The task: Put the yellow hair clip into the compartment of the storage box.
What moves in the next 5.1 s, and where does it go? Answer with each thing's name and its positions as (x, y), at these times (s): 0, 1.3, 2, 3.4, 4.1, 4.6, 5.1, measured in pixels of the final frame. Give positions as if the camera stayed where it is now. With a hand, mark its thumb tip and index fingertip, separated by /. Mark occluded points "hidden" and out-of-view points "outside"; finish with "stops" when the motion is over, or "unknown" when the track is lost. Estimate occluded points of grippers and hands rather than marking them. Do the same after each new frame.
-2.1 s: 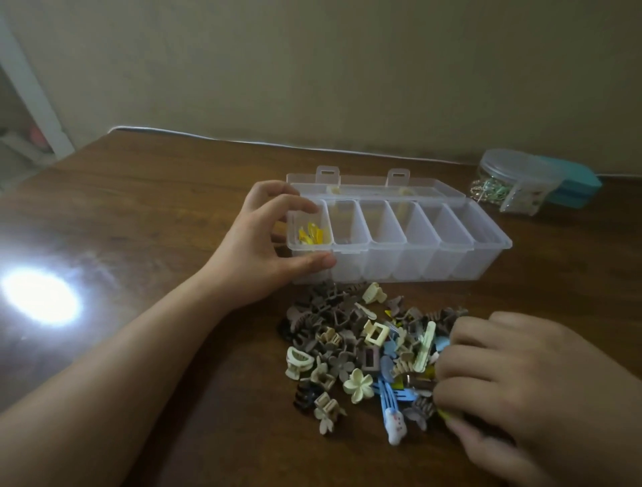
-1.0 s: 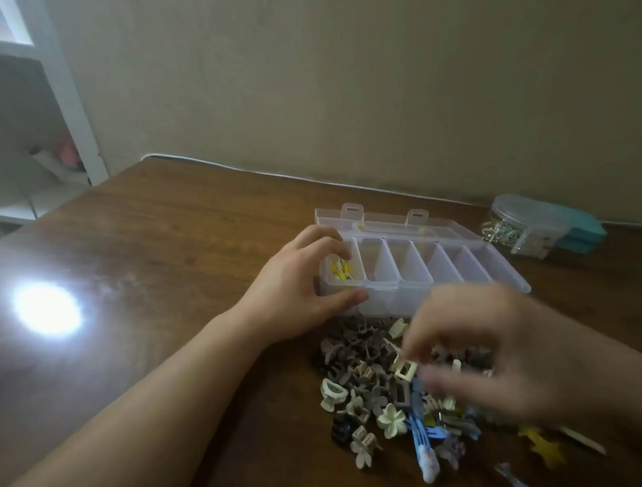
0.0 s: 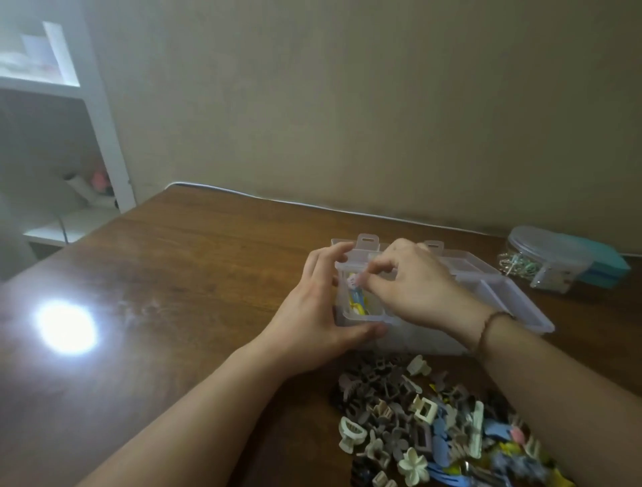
blue hair clip with white charm: (357, 293) (348, 304) stops
small blue flower hair clip: outside outside outside outside (410, 317) hidden hidden
blue three-star hair clip: (520, 465) (520, 465) (520, 465) (520, 465) (520, 465) (520, 465) (514, 422)
left hand: (384, 332)/(358, 242) (386, 331)/(364, 256) (383, 334)/(363, 286) (364, 322)/(370, 264) stops
right hand: (352, 273)/(356, 283) (440, 431)/(438, 417) (484, 473)/(476, 444) unknown

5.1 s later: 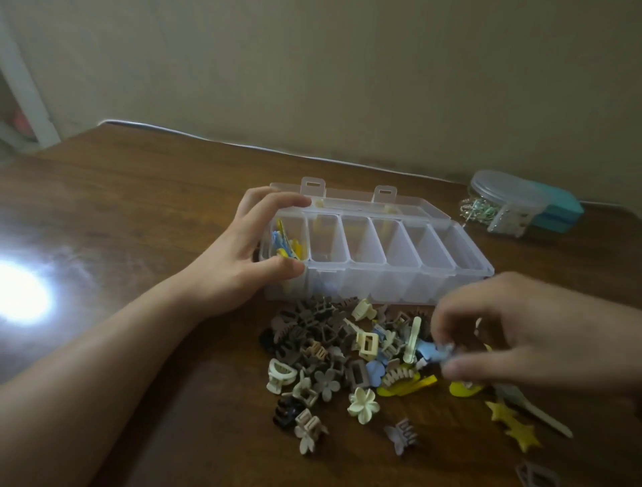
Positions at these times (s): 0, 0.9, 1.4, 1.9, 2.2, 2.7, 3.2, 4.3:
blue three-star hair clip: (444, 352) (320, 255) (320, 255) hidden hidden hidden hidden hidden
pale green bar hair clip: (412, 339) (411, 348) (418, 292) (316, 246) stops
cream bar hair clip: hidden hidden (397, 343) (397, 343) (397, 343) (420, 322) (326, 246) (326, 246)
light blue bar hair clip: hidden hidden (372, 327) (372, 327) (372, 327) (372, 327) (372, 327) (359, 233)
right hand: (429, 372)/(427, 350) (401, 385)/(369, 346) (416, 304)/(412, 306) (331, 227)/(328, 222) (415, 376)/(404, 370) (419, 316)/(406, 318) (347, 243)/(330, 230) (382, 253)/(370, 253)

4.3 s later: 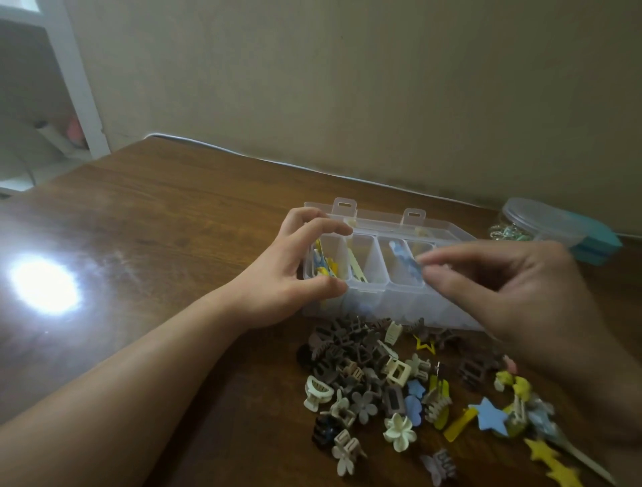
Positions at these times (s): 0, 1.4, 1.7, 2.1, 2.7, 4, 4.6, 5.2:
light blue bar hair clip: (406, 259) (354, 274) hidden hidden hidden hidden hidden hidden
cream decorated hair clip: (388, 351) (394, 331) (390, 241) (354, 269) (354, 269) hidden hidden hidden
yellow snap hair clip: (439, 400) (439, 400) (439, 400) (439, 400) (468, 411) (357, 267) stops
yellow bar hair clip: (460, 424) (460, 424) (460, 424) (460, 424) (460, 424) (460, 424) (460, 424) (476, 382)
right hand: (429, 281)/(416, 279) (403, 348)/(418, 355) (391, 265)/(396, 273) (401, 261)/(395, 267) (448, 423)/(417, 375) (448, 435)/(414, 387) (493, 427)/(464, 381) (480, 402)/(470, 377)

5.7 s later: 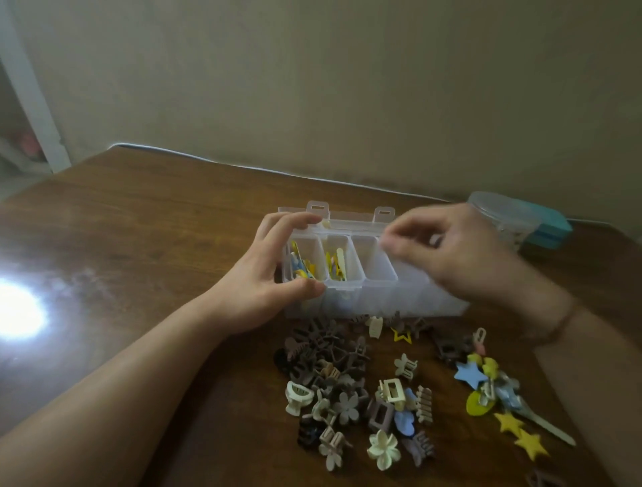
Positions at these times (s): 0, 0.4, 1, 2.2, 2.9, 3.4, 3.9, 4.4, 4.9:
long cream hair clip: (545, 424) (544, 365) (543, 289) (380, 283) hidden hidden hidden hidden hidden
blue bow hair clip: (509, 392) (509, 392) (509, 392) (539, 356) (403, 284) (383, 286) (383, 286) hidden hidden
hair clip with pink and yellow charms: (478, 346) (478, 346) (478, 346) (478, 346) (478, 346) (478, 346) (475, 354) (392, 255) hidden
left hand: (323, 282)/(327, 218) (322, 284)/(327, 217) (331, 290)/(339, 227) (335, 295)/(339, 228) (330, 289)/(339, 227) stops
right hand: (377, 243)/(376, 247) (539, 430)/(501, 370) (521, 268)/(508, 257) (502, 367)/(480, 338) (392, 287)/(385, 274) (488, 365)/(468, 345) (470, 356)/(467, 348) (391, 273)/(396, 276) (458, 359)/(448, 328)

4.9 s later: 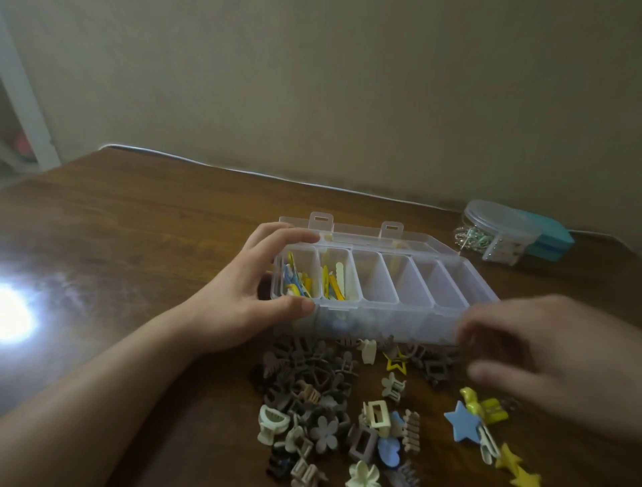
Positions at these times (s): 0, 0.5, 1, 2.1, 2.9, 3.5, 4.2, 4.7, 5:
cream hair clip with yellow bow: (480, 422) (480, 422) (427, 285) (369, 295) hidden hidden hidden hidden hidden
yellow snap hair clip: (493, 411) (493, 411) (493, 411) (475, 417) (369, 290) (380, 285) (370, 295) stops
yellow star outline hair clip: (395, 362) (395, 362) (395, 362) (395, 362) (395, 362) (395, 362) (388, 361) (411, 365) (411, 365)
right hand: (450, 381)/(439, 347) (444, 419)/(411, 391) (449, 303)/(439, 283) (458, 431)/(449, 409) (382, 291)/(380, 279) (405, 285)/(389, 265) (423, 394)/(375, 360) (470, 382)/(424, 346) outside/(529, 475)

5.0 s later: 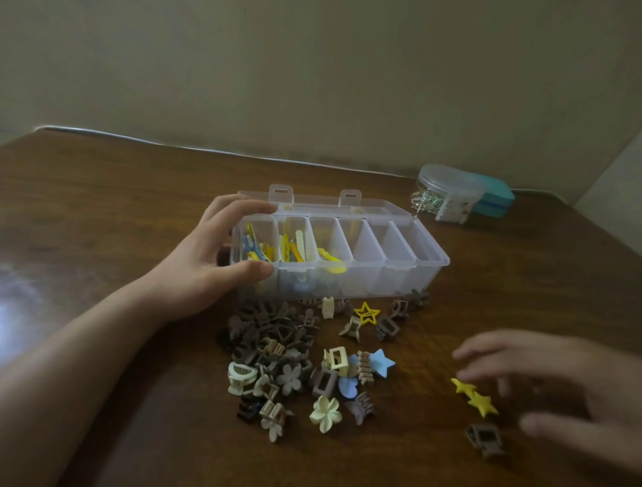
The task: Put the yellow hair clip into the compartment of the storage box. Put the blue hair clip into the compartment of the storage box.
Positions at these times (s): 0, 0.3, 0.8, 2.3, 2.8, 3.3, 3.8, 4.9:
yellow double-star hair clip: (473, 396) (469, 384) (374, 238) (329, 274) stops
yellow star outline hair clip: (366, 314) (366, 314) (366, 314) (359, 277) (343, 255) (330, 256) stops
left hand: (266, 265)/(280, 208) (268, 265)/(280, 209) (268, 264)/(279, 206) (268, 264)/(279, 208) (268, 264)/(280, 209) (268, 265)/(280, 209) (269, 263)/(280, 209) (281, 303)/(289, 216)
right hand: (515, 440)/(458, 385) (494, 413)/(458, 395) (388, 253)/(379, 228) (359, 281)/(345, 276) (373, 252)/(346, 245) (376, 251)/(335, 240) (355, 389)/(337, 381) (416, 342)/(372, 301)

